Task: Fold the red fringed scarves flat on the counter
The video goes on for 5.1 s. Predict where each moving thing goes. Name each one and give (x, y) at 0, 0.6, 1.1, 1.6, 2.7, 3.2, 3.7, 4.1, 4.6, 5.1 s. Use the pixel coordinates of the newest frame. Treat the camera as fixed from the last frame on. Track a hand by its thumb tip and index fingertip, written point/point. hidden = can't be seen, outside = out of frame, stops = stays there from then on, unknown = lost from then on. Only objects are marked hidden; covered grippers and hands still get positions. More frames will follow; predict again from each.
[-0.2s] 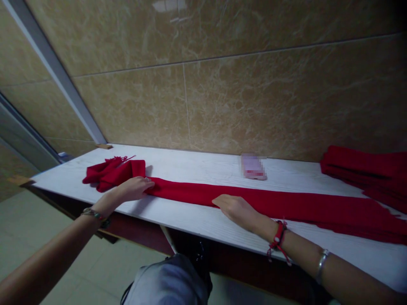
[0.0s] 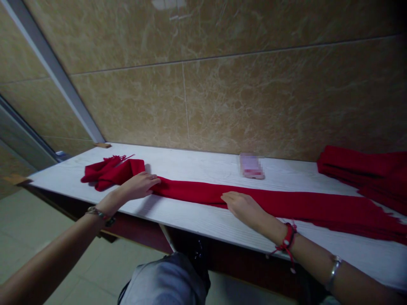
long red fringed scarf: (213, 194) (214, 194) (222, 193) (222, 193) (227, 193) (226, 193) (222, 193) (225, 194) (229, 191) (231, 190)
left hand: (152, 190)/(160, 186) (184, 191)/(193, 188) (222, 206)/(225, 197) (240, 214)/(242, 200) (231, 197)/(232, 186) (225, 189)/(226, 181) (221, 187)/(219, 186) (225, 191)/(226, 184) (220, 193)/(231, 197) (215, 195)/(226, 197)
right hand: (229, 201)/(220, 199) (243, 211)/(228, 204) (256, 224)/(246, 203) (258, 213)/(252, 193) (309, 207)/(300, 192) (293, 196)/(286, 184) (238, 209)/(231, 206) (248, 209)/(236, 202) (316, 220)/(299, 202) (317, 220)/(301, 202)

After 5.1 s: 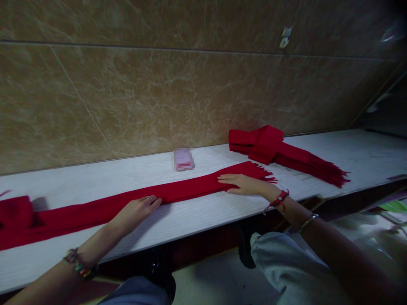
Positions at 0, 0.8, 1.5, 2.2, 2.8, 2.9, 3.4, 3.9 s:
long red fringed scarf: (162, 194) (158, 198) (155, 198) (182, 167) (217, 181) (218, 181) (216, 183) (176, 193)
left hand: (147, 206)/(161, 202) (152, 190)/(159, 186) (164, 188)/(166, 188) (202, 144)/(202, 145) (241, 161)/(244, 162) (242, 160)/(245, 160) (243, 167)/(244, 161) (202, 197)/(205, 186)
right hand: (227, 191)/(218, 182) (179, 207)/(175, 205) (170, 204)/(171, 205) (219, 157)/(216, 159) (260, 170)/(254, 171) (261, 170)/(255, 170) (262, 172)/(255, 168) (229, 173)/(224, 164)

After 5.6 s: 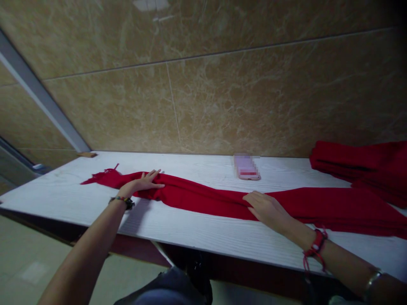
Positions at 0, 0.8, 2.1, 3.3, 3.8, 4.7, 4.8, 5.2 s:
long red fringed scarf: (229, 204) (232, 202) (239, 202) (243, 205) (244, 208) (245, 205) stops
left hand: (162, 183)/(160, 171) (139, 192)/(144, 190) (214, 207)/(221, 206) (221, 210)/(223, 210) (221, 212)/(226, 211) (219, 203)/(227, 203) (220, 202)/(227, 201) (214, 198)/(219, 196)
right hand: (251, 205)/(245, 207) (258, 212)/(245, 211) (270, 219)/(260, 216) (280, 219)/(268, 215) (285, 223)/(279, 221) (282, 214)/(273, 211) (284, 214)/(274, 210) (288, 206)/(274, 202)

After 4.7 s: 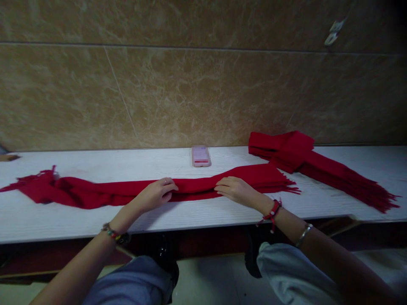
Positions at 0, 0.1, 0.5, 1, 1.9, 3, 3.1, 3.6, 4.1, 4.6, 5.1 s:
long red fringed scarf: (192, 189) (192, 188) (193, 188) (192, 188) (192, 186) (194, 187) (194, 186) (187, 188) (182, 191) stops
left hand: (170, 191)/(178, 190) (170, 189)/(177, 188) (167, 188)/(172, 185) (170, 197)/(174, 196) (167, 194)/(172, 194) (185, 203)/(189, 190) (181, 199)/(187, 190) (148, 189)/(157, 187) (142, 200)/(156, 195) (147, 200)/(159, 187) (134, 201)/(149, 187)
right hand: (218, 191)/(214, 190) (220, 190)/(214, 188) (222, 184)/(214, 183) (223, 193)/(217, 194) (227, 188)/(218, 187) (211, 205)/(208, 187) (212, 202)/(209, 185) (200, 194)/(193, 192) (199, 197)/(191, 194) (193, 197)/(189, 198) (205, 194)/(192, 194)

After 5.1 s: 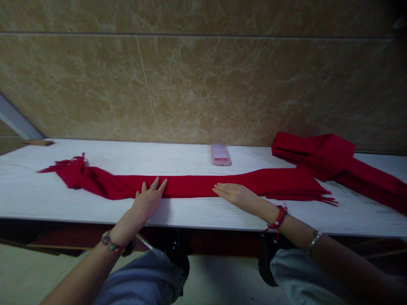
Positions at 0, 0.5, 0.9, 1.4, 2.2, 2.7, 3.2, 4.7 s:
long red fringed scarf: (203, 186) (208, 185) (213, 185) (214, 183) (205, 182) (201, 183) (199, 180) (263, 180)
left hand: (155, 193)/(169, 181) (203, 195)/(205, 183) (205, 197)/(207, 185) (196, 190)/(199, 178) (186, 182)/(191, 175) (191, 181)/(191, 181) (193, 179)/(192, 180) (297, 161)/(298, 158)
right hand: (227, 194)/(213, 192) (226, 195)/(213, 188) (231, 200)/(225, 182) (251, 191)/(250, 176) (206, 196)/(202, 196) (201, 198)/(197, 199) (199, 192)/(199, 194) (319, 177)/(306, 164)

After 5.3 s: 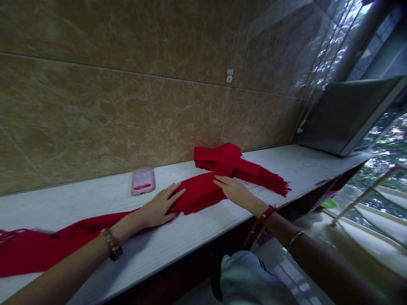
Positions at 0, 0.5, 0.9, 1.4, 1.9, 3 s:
long red fringed scarf: (181, 199) (165, 208) (154, 207) (147, 220) (153, 215) (144, 222)
left hand: (177, 213)/(185, 191) (152, 222)/(166, 203) (90, 231)/(104, 217) (54, 255)/(66, 239) (55, 257)/(62, 241) outside
right hand: (224, 188)/(213, 182) (192, 187)/(188, 177) (198, 190)/(196, 182) (176, 190)/(171, 183) (115, 239)/(107, 237) (127, 222)/(119, 221)

